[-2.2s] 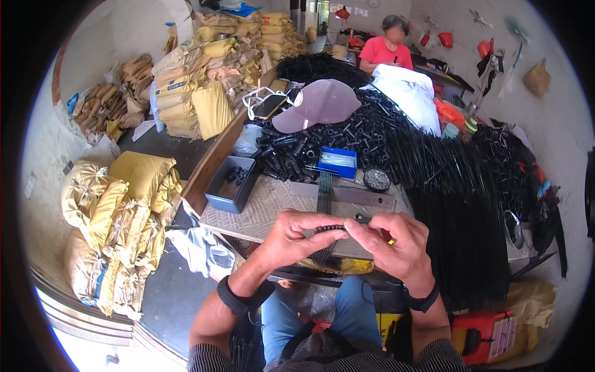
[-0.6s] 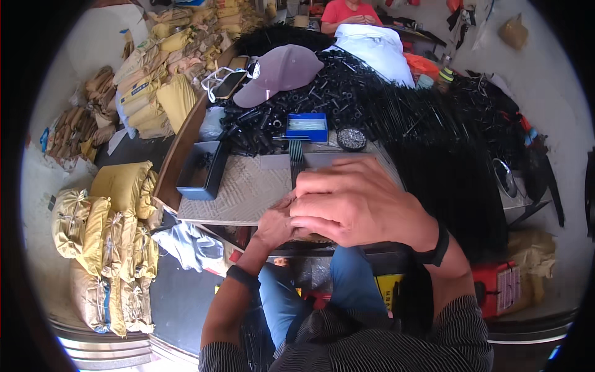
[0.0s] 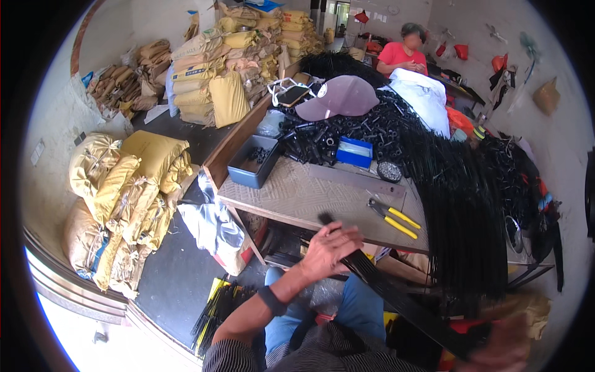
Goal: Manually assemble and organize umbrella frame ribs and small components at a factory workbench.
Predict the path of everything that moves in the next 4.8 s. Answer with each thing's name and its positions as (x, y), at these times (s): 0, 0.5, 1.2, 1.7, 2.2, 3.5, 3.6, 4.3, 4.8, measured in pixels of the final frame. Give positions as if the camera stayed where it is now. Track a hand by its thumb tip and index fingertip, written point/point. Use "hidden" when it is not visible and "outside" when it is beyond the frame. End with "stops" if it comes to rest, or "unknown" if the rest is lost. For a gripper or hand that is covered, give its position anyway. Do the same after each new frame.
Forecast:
bundle of black umbrella ribs: (390, 293) (306, 235) (329, 256) (320, 250) (328, 251) (335, 263) (336, 263) (337, 258) (324, 281)
left hand: (345, 264)/(352, 246) (305, 257)/(304, 241) (342, 285)/(338, 282) (326, 232)/(338, 236) (336, 225)/(345, 240) (344, 261)/(350, 257) (346, 262)/(351, 257) (329, 251)/(343, 257) (325, 253)/(336, 254)
right hand: (379, 337)/(377, 332) (335, 318)/(328, 312) (320, 297)/(315, 294) (316, 287)/(312, 289) (297, 313)/(288, 298) (338, 231)/(332, 221) (332, 233)/(323, 227) (331, 311)/(317, 299) (333, 245)/(323, 231)

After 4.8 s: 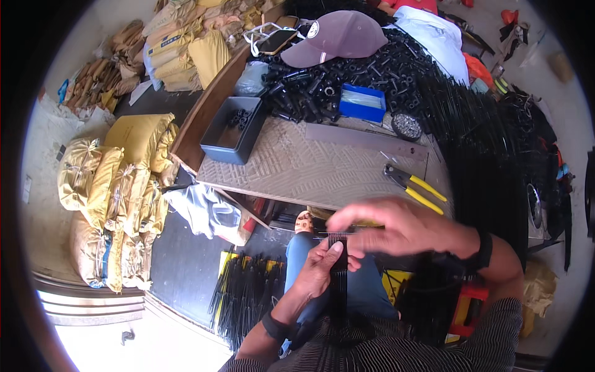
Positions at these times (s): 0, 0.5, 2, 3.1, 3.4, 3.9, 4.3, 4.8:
bundle of black umbrella ribs: (338, 279) (337, 288) (341, 269) (347, 276) (352, 291) (358, 291) (363, 303) (368, 308)
black plastic umbrella hub: hidden hidden hidden (395, 101) (489, 175) (402, 252) (375, 245) (369, 256)
black plastic umbrella runner sleeve: hidden hidden (426, 109) (439, 97) (513, 170) (421, 243) (388, 229) (383, 235)
left hand: (339, 245)/(352, 242) (340, 250)/(349, 249) (345, 241)/(350, 251) (346, 241)/(347, 237) (355, 245)/(358, 239) (350, 252)/(357, 256) (360, 275)/(357, 270) (369, 285)/(359, 264)
right hand: (352, 255)/(337, 227) (380, 179)/(383, 178) (429, 116)/(426, 108) (406, 112)/(411, 96) (491, 184)/(498, 174) (404, 247)/(401, 232) (380, 236)/(371, 226) (366, 249)/(371, 240)

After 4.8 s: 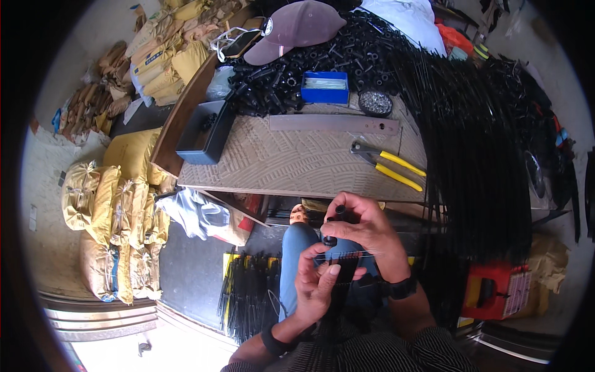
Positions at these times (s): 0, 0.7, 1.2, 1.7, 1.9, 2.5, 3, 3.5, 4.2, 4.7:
bundle of black umbrella ribs: (338, 293) (341, 286) (340, 286) (337, 283) (336, 283) (335, 283) (320, 274) (321, 277) (321, 282) (318, 282)
black plastic umbrella hub: (330, 236) (330, 237) (330, 238) (326, 233) (324, 238) (324, 245) (302, 232) (304, 236) (301, 237) (293, 239)
black plastic umbrella runner sleeve: (342, 213) (337, 211) (343, 210) (340, 210) (337, 213) (332, 217) (360, 245) (350, 242) (337, 253) (334, 258)
left hand: (336, 268)/(326, 247) (337, 260)/(331, 246) (337, 267)/(329, 248) (332, 261)/(322, 241) (332, 260)/(322, 242) (330, 258)/(323, 245) (308, 246)/(301, 234) (308, 251)/(297, 238) (307, 256)/(297, 242) (297, 256)/(290, 246)
right hand: (325, 230)/(331, 220) (318, 227)/(331, 220) (314, 227)/(337, 221) (310, 227)/(323, 214) (307, 231)/(322, 218) (304, 237)/(319, 225) (357, 220)/(347, 210) (329, 252)/(329, 232) (311, 261)/(314, 248) (305, 264)/(307, 257)

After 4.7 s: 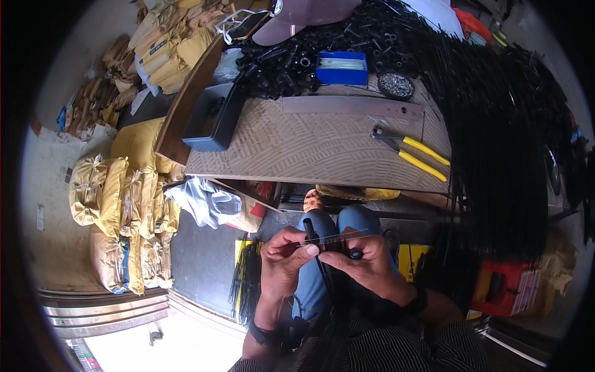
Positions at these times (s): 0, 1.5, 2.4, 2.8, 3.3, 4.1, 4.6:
bundle of black umbrella ribs: (337, 279) (342, 280) (340, 274) (338, 275) (337, 275) (322, 281) (322, 282)
black plastic umbrella hub: (311, 232) (333, 236) (327, 233) (326, 235) (321, 235) (295, 245) (290, 248)
black plastic umbrella runner sleeve: (354, 253) (323, 207) (319, 209) (318, 210) (313, 210) (283, 223) (277, 223)
left hand: (315, 250)/(308, 239) (331, 250)/(330, 241) (330, 245)/(329, 228) (330, 242)/(326, 233) (320, 247)/(322, 235) (289, 261)/(306, 238) (287, 261)/(299, 232)
right hand: (324, 259)/(326, 251) (319, 222)/(309, 189) (330, 218)/(306, 182) (325, 218)/(307, 187) (327, 242)/(354, 181) (315, 260)/(312, 252) (308, 260)/(306, 259)

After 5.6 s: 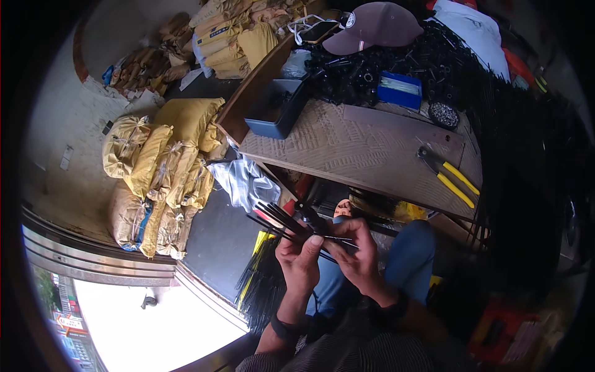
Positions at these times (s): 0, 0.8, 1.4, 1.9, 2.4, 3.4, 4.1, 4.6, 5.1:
bundle of black umbrella ribs: (311, 240) (296, 257) (297, 256) (301, 257) (291, 261) (312, 243) (331, 258) (345, 279) (341, 302)
yellow-handled cutting pliers: (444, 174) (444, 174) (444, 174) (444, 174) (444, 174) (444, 174) (441, 211) (420, 266) (408, 280)
black plastic umbrella hub: (323, 228) (292, 239) (290, 236) (290, 240) (285, 253) (307, 236) (334, 257) hidden hidden
black plastic umbrella runner sleeve: (309, 215) (278, 224) (277, 221) (275, 226) (271, 242) (291, 225) (331, 250) (354, 276) (350, 305)
left hand: (318, 238)/(309, 222) (287, 246)/(290, 233) (283, 243)/(290, 234) (283, 246)/(294, 236) (278, 265)/(300, 252) (328, 239)/(323, 233) (352, 259)/(342, 254) (366, 282)/(360, 277) (342, 313)/(368, 288)
right hand: (326, 243)/(331, 233) (303, 249)/(307, 241) (306, 250)/(309, 244) (304, 256)/(308, 250) (302, 270)/(311, 262) (401, 207)/(407, 191) (425, 229)/(424, 218) (416, 261)/(413, 248) (415, 285)/(408, 266)

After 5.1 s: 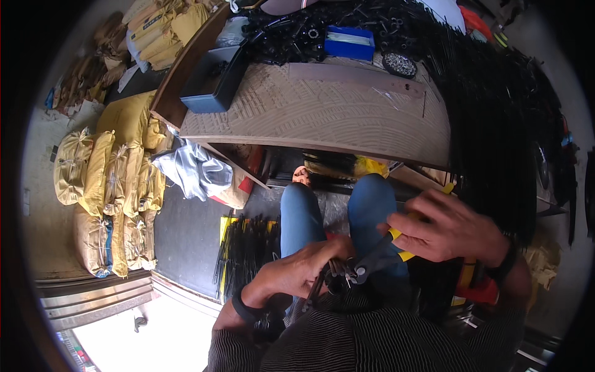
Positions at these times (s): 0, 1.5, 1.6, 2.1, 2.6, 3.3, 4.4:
bundle of black umbrella ribs: (325, 281) (318, 289) (324, 297) (294, 274) (302, 269) (321, 275) (330, 259)
yellow-handled cutting pliers: (395, 244) (390, 284) (397, 301) (406, 261) (417, 277) (379, 264) (366, 288)
black plastic umbrella runner sleeve: (337, 282) (331, 286) (338, 295) (307, 271) (317, 262) (332, 272) (337, 258)
left hand: (330, 291)/(351, 259) (347, 309)/(360, 269) (343, 316)/(366, 281) (335, 297)/(336, 258) (337, 302)/(333, 232) (351, 289)/(355, 245) (320, 295)/(355, 244)
right hand: (402, 247)/(391, 227) (404, 299)/(396, 269) (415, 318)/(390, 305) (423, 279)/(409, 257) (414, 291)/(407, 284) (406, 281)/(375, 257) (390, 303)/(385, 317)

